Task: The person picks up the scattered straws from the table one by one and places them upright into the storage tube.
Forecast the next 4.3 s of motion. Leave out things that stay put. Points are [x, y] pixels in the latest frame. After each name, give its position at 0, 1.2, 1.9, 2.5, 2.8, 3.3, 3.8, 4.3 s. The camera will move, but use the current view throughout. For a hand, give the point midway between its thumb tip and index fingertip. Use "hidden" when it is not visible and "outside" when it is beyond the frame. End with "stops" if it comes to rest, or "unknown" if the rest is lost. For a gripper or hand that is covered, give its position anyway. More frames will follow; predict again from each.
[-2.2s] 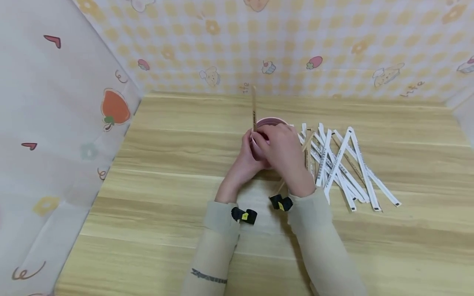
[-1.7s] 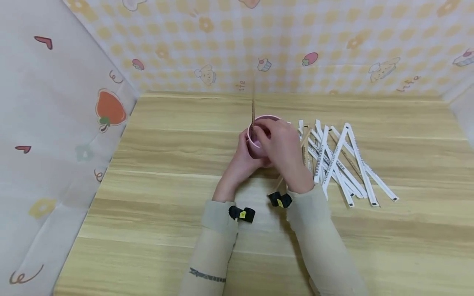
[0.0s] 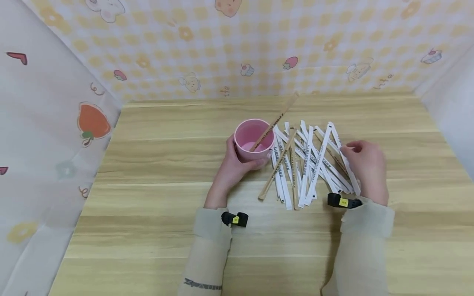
white paper-wrapped straw: [344, 159] [355, 146] [366, 94] [332, 77] [311, 85] [292, 98] [275, 111] [271, 111]
right hand: [343, 146] [355, 143] [353, 106] [313, 94] [296, 99] [283, 108] [269, 121] [266, 121]

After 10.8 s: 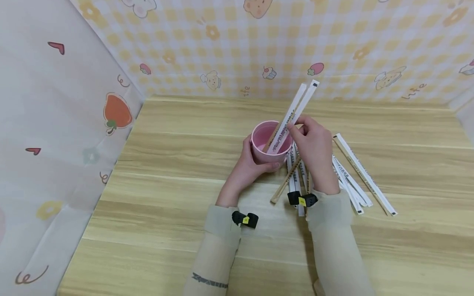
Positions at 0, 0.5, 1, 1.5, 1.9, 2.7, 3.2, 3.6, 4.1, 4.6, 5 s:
white paper-wrapped straw: [366, 174] [366, 174] [366, 174] [366, 174] [366, 174] [367, 171] [366, 170] [384, 144] [393, 103] [372, 87] [351, 91]
right hand: [288, 123] [296, 119] [331, 125] [365, 141] [359, 157] [360, 169] [362, 167] [383, 143] [377, 115] [344, 103] [327, 104]

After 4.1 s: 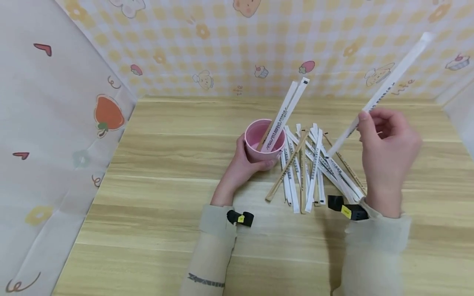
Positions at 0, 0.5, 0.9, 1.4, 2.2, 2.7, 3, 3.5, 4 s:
white paper-wrapped straw: [375, 99] [353, 84] [335, 88] [303, 99] [292, 108] [290, 109] [289, 113] stops
right hand: [366, 112] [333, 100] [317, 102] [296, 110] [285, 119] [282, 121] [283, 121] [303, 119] [342, 133]

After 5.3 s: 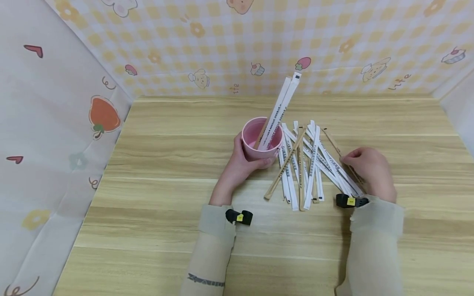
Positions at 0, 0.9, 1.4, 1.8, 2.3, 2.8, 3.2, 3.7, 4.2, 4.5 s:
brown paper-wrapped straw: [347, 165] [356, 150] [358, 110] [347, 93] [323, 89] [300, 100] [286, 108] [283, 110] stops
right hand: [343, 162] [355, 146] [353, 119] [334, 103] [310, 100] [293, 110] [282, 117] [277, 121] [288, 117] [299, 117]

